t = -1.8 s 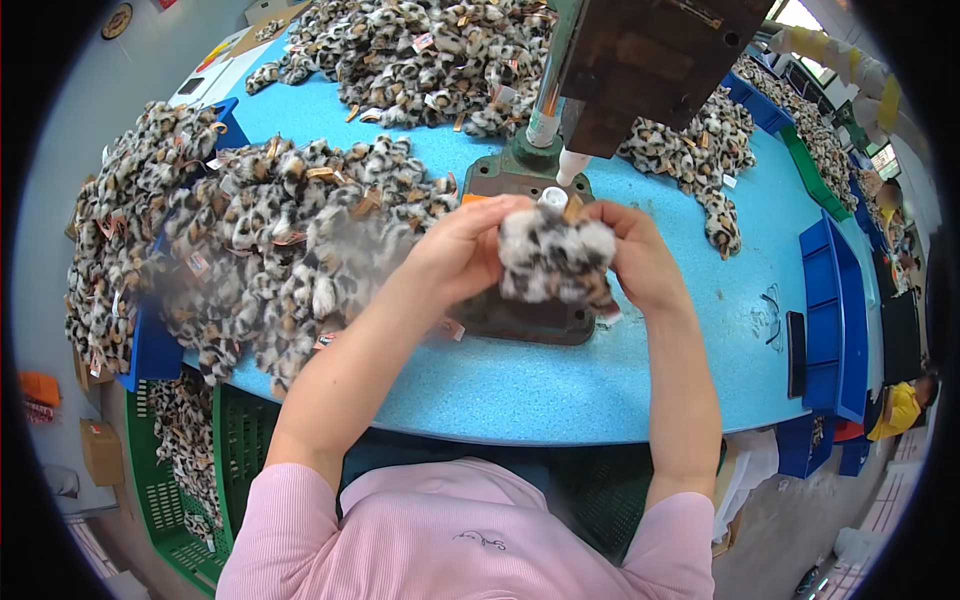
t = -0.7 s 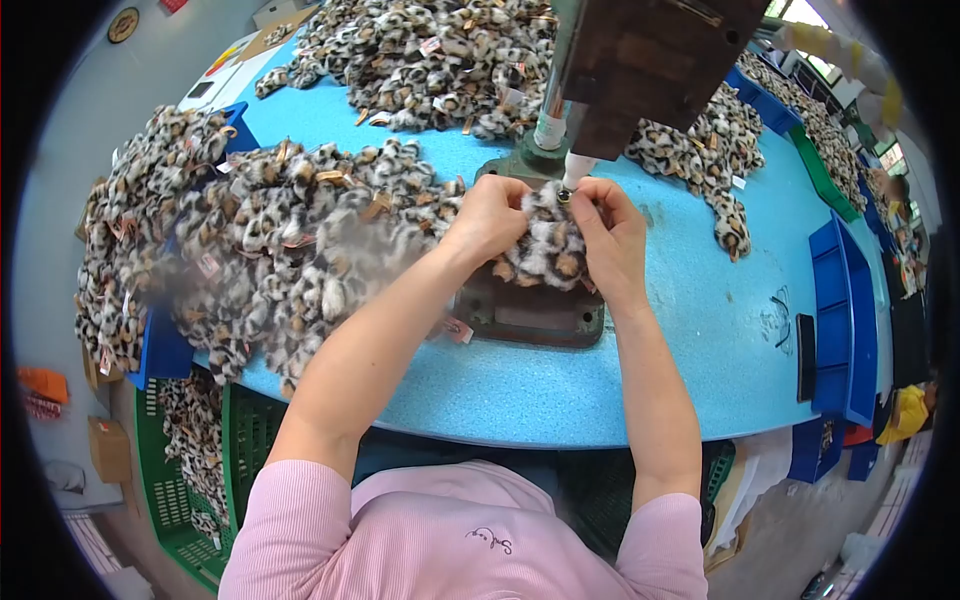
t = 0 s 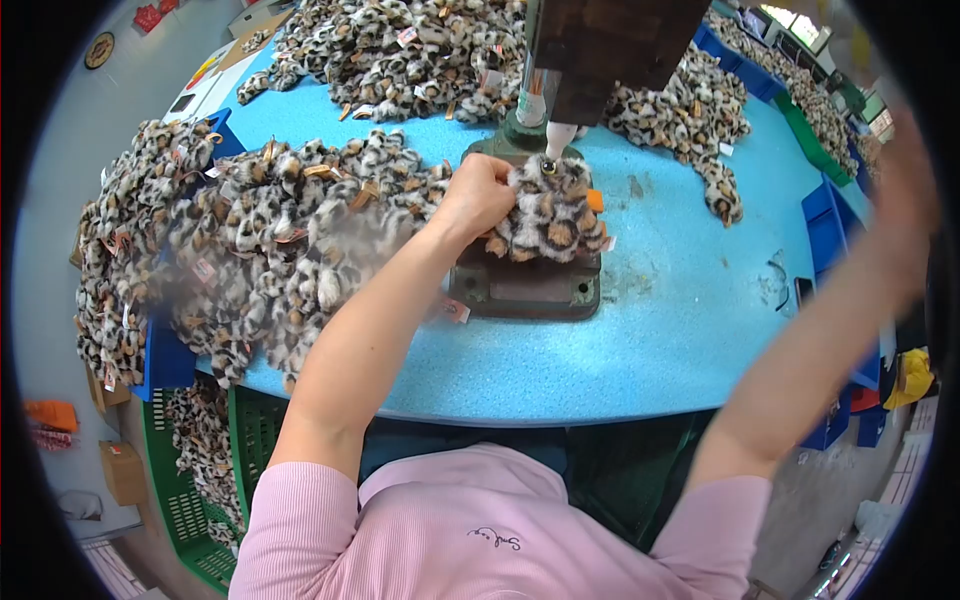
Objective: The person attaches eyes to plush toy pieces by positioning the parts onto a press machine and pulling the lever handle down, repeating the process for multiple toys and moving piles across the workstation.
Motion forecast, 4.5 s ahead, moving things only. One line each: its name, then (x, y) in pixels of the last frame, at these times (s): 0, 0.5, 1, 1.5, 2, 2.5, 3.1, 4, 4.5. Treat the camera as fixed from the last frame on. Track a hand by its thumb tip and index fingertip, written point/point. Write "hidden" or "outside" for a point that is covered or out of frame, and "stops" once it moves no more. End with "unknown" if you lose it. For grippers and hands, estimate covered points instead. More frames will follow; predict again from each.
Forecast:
leopard-print plush toy piece: (549, 210) (551, 193) (739, 272) (759, 255) stops
leopard-print plush toy piece: (722, 192) (722, 192) (722, 192) (636, 219) (503, 275) (520, 265) (543, 210) (544, 209) (533, 221)
left hand: (516, 189)/(519, 192) (525, 189)/(538, 187) (590, 353)/(604, 330) (566, 315)/(571, 267) (502, 268)/(504, 259) (498, 233)/(509, 212) (519, 165)/(525, 163) (564, 212)/(539, 168) (506, 171)/(522, 178)
right hand: (843, 142)/(818, 109) (743, 204)/(719, 177) (763, 241)/(771, 236) (660, 239)/(658, 219) (537, 263)/(525, 259) (544, 248)/(559, 235) (561, 182)/(559, 177) (846, 451)/(830, 379) (551, 209)/(552, 238)

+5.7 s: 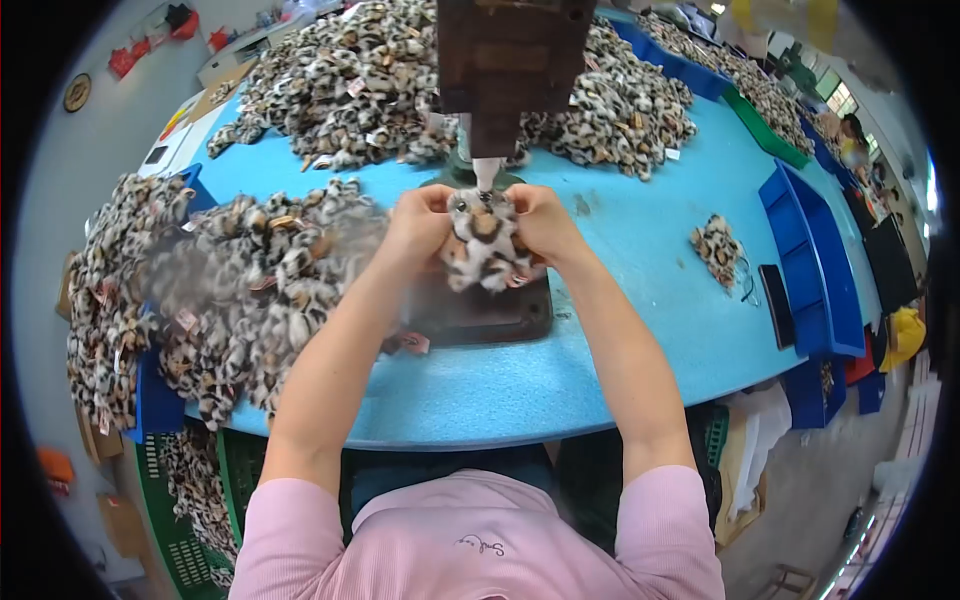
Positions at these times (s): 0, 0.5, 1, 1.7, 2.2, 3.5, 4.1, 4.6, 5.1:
leopard-print plush toy piece: (485, 240) (492, 236) (493, 233) (492, 229) (502, 235) (501, 226) (645, 226) hidden hidden
press lever with yellow-taped padding: (818, 18) (818, 18) (712, 212) (787, 22) stops
left hand: (467, 216)/(472, 202) (470, 221)/(475, 219) (469, 217)/(466, 215) (467, 209)/(468, 208) (470, 221)/(468, 222) (454, 232)/(449, 224) (249, 356)/(414, 428) (167, 433)/(309, 555) (361, 114)/(361, 111)
right hand: (497, 218)/(496, 212) (544, 165)/(530, 166) (832, 447)/(784, 381) (510, 174)/(515, 172) (501, 182)/(496, 187) (573, 201)/(562, 183) (667, 244)/(666, 229) (312, 283)/(318, 261) (369, 315)/(348, 257)

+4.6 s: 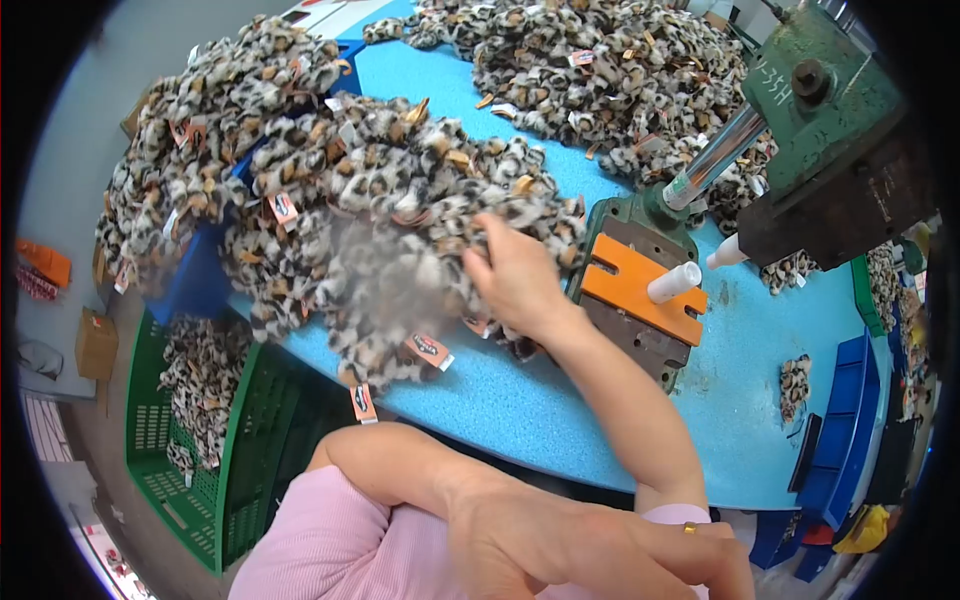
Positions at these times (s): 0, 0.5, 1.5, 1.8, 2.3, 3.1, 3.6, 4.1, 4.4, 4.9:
leopard-print plush toy piece: hidden hidden (656, 366) (657, 407) (666, 339) (665, 303) (673, 308) (673, 301) (677, 358) (689, 331)
left hand: outside (596, 98)/(595, 94) (657, 329)/(662, 280) (655, 382)/(666, 354) (663, 304)/(671, 307) (676, 263)/(688, 250) (694, 307)/(692, 281) (657, 241)/(652, 266) (684, 306)/(690, 306) (676, 297)/(676, 287)
right hand: (476, 252)/(489, 229) (549, 334)/(562, 263) (690, 345)/(690, 347) (683, 368)/(680, 356) (692, 321)/(698, 318) (674, 291)/(684, 285) unknown

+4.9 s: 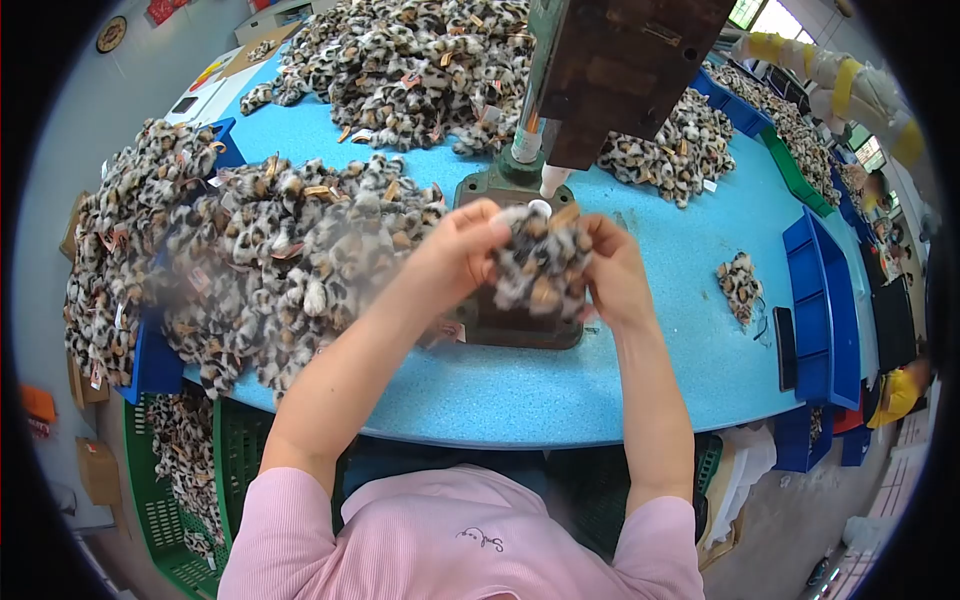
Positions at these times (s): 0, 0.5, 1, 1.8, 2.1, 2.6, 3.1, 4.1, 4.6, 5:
leopard-print plush toy piece: (542, 261) (534, 247) (533, 249) (539, 244) (545, 232) (533, 237) (541, 245) (492, 291) hidden hidden
leopard-print plush toy piece: hidden hidden hidden hidden hidden hidden hidden hidden (644, 192) (583, 292)
press lever with yellow-taped padding: (843, 82) (843, 82) (843, 82) (783, 271) (842, 80) stops
left hand: (506, 233)/(506, 225) (512, 223)/(514, 209) (498, 229)/(509, 224) (496, 229)/(501, 228) (520, 215)/(522, 212) (517, 210)/(522, 210) (508, 224)/(512, 227) (456, 284)/(465, 258) (453, 288)/(457, 242) (553, 290)/(559, 284)
right hand: (563, 242)/(566, 236) (550, 231)/(540, 219) (553, 206)/(557, 207) (811, 431)/(790, 387) (736, 229)/(709, 206) (572, 192)/(569, 196) (606, 177)/(592, 178) (606, 198)/(603, 184) (661, 178)/(656, 171) (631, 289)/(638, 254)

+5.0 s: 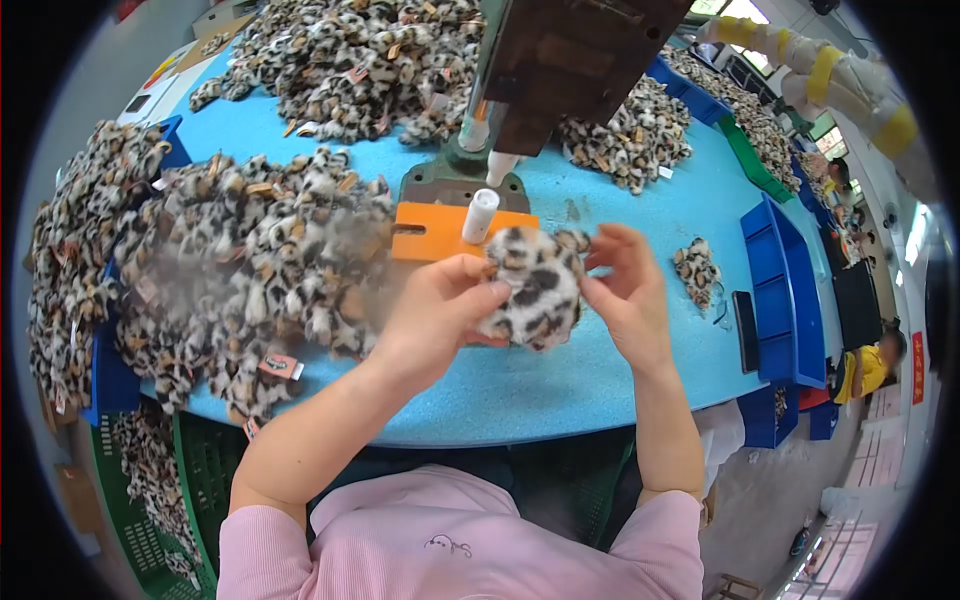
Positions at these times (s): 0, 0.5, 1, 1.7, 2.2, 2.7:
leopard-print plush toy piece: (534, 285) (495, 332) (492, 301) (484, 234) stops
left hand: (502, 285)/(508, 277) (467, 296)/(477, 267) (463, 286)/(444, 285) (451, 198)/(454, 192) (496, 224)/(491, 201) (499, 233)/(488, 209)
right hand: (585, 280)/(593, 243) (525, 326)/(534, 326) (502, 275)/(509, 266) (494, 200)/(501, 203) (493, 226)/(499, 222) (495, 182)/(489, 184)

